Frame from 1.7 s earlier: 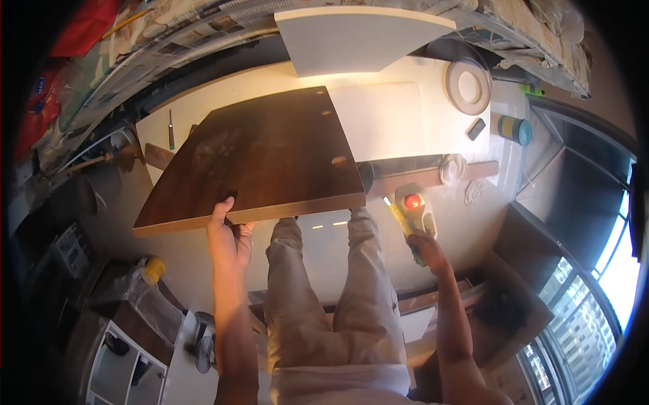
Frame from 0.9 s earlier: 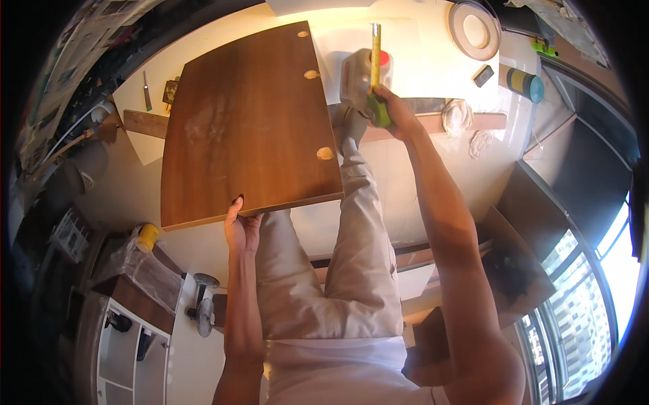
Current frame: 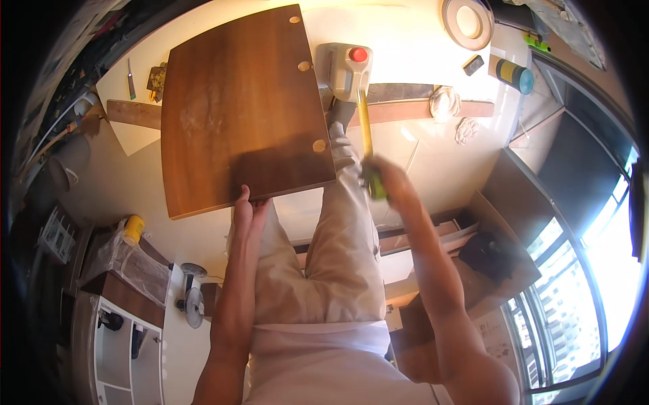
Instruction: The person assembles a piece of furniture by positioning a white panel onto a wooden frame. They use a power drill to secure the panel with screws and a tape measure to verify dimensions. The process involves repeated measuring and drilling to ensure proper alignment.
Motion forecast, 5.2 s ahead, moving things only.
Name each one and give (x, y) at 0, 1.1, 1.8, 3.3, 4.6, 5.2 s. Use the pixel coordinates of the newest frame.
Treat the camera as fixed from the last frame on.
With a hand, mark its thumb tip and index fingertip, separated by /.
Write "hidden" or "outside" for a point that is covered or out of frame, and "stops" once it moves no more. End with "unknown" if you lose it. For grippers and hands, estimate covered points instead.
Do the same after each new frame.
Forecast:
brown wooden door panel with hinge holes: (243, 109) (245, 119) (244, 116) (242, 105) (200, 5) outside
green tape measure: (375, 182) (339, 229) (335, 225) (381, 152) (391, 196) (397, 203)
left hand: (241, 183)/(249, 179) (248, 182)/(258, 182) (247, 181)/(258, 182) (239, 185)/(247, 185) (117, 6)/(135, 12) unknown
right hand: (370, 156)/(361, 163) (342, 205)/(335, 210) (341, 201)/(337, 204) (382, 123)/(377, 132) (401, 175)/(388, 179) (410, 182)/(395, 185)

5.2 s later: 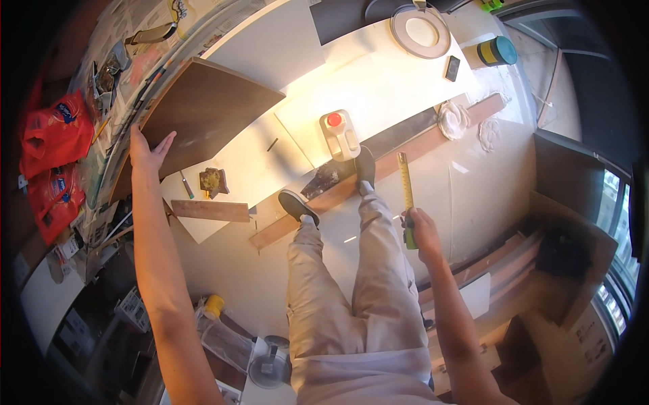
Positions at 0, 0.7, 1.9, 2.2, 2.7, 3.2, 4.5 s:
brown wooden door panel with hinge holes: (198, 122) (202, 111) (182, 117) stops
green tape measure: (410, 233) (408, 230) (358, 255) (357, 245) (334, 249) (336, 251) hidden
left hand: (138, 119)/(147, 125) (130, 109)/(139, 112) (324, 208)/(323, 204) (316, 240)/(314, 230) (351, 254)/(338, 235) (325, 257)/(324, 250) (207, 64)/(205, 69)
right hand: (414, 209)/(403, 217) (411, 207)/(400, 214) (348, 256)/(349, 232) (347, 252)/(360, 219) (343, 239)/(340, 233) (329, 260)/(326, 228) outside

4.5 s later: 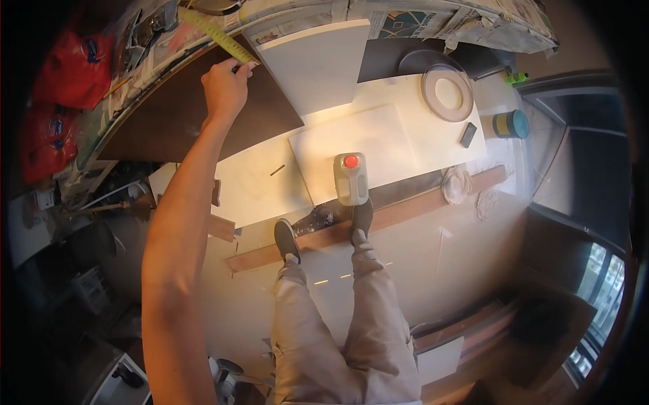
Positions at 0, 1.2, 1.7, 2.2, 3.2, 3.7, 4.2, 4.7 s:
green tape measure: hidden hidden hidden (387, 10) (430, 36) (428, 324) outside (339, 394)
left hand: (251, 62)/(246, 67) (248, 62)/(241, 68) (244, 64)/(237, 68) (242, 65)/(237, 67) (244, 61)/(239, 64) (221, 284)/(236, 275) (193, 284)/(197, 272) (315, 383)/(321, 363)
right hand: outside outside (386, 19)/(396, 13) (383, 17)/(388, 27) (417, 34)/(425, 57) (416, 335)/(426, 303) outside/(395, 402) (347, 404)/(343, 388)

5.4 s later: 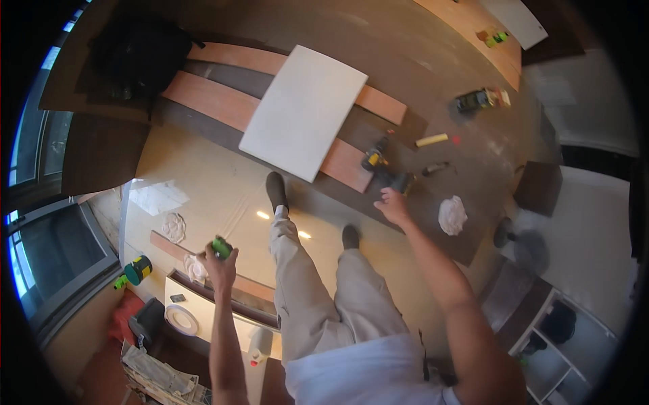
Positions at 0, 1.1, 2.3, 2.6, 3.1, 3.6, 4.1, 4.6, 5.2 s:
green tape measure: (221, 247) (220, 102) stops
cordless drill with red bit: (383, 164) (338, 186) (304, 214) (302, 210) (295, 199) (294, 187) (297, 186) (301, 185) (306, 168)
left hand: (233, 250)/(213, 240) (294, 158)/(291, 167) (299, 178)/(316, 164) (296, 174)/(313, 162) (304, 168)/(302, 169) (305, 165)/(306, 170) (308, 163)/(307, 170) (309, 164)/(308, 172) (321, 154)/(317, 156)
right hand: (374, 203)/(383, 190) (316, 191)/(328, 181) (283, 207)/(295, 204) (281, 206)/(300, 203) (277, 198)/(300, 194) (279, 194)/(304, 185) (281, 192)/(305, 185) (284, 188)/(306, 182) (290, 168)/(311, 167)

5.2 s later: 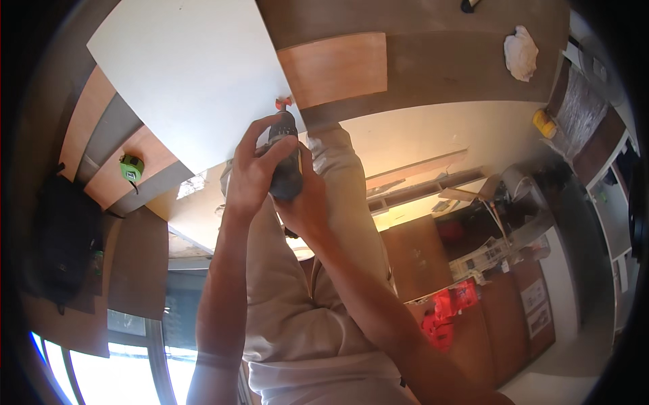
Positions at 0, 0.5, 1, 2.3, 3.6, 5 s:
cordless drill with red bit: (286, 162) (283, 159) (286, 157) (271, 142) stops
left hand: (287, 136)/(282, 120) (280, 141)/(282, 121) (281, 138)/(282, 119) (275, 125)/(265, 117) stops
right hand: (268, 180)/(291, 142) (265, 176)/(288, 140) (268, 174)/(292, 139) (265, 167)/(284, 143) (266, 174)/(286, 146) (262, 172)/(286, 137)

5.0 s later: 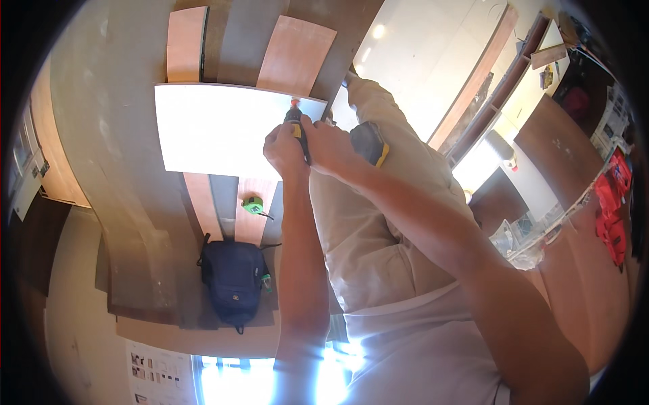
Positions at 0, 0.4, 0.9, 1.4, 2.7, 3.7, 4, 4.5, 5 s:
cordless drill with red bit: (300, 134) (300, 133) (296, 125) (297, 123) (297, 122) (301, 118) stops
left hand: (288, 125)/(286, 125) (289, 120)/(286, 121) (295, 119)/(283, 125) (297, 120)/(284, 123) (299, 120)/(285, 122) (302, 113)/(292, 118) (302, 116)/(286, 126) stops
right hand: (311, 153)/(307, 121) (308, 147)/(305, 114) (307, 148)/(305, 115) (307, 147)/(307, 116) (306, 148)/(305, 114) (310, 147)/(310, 114) (313, 148)/(315, 117) (317, 144)/(320, 121) (314, 144)/(316, 118)

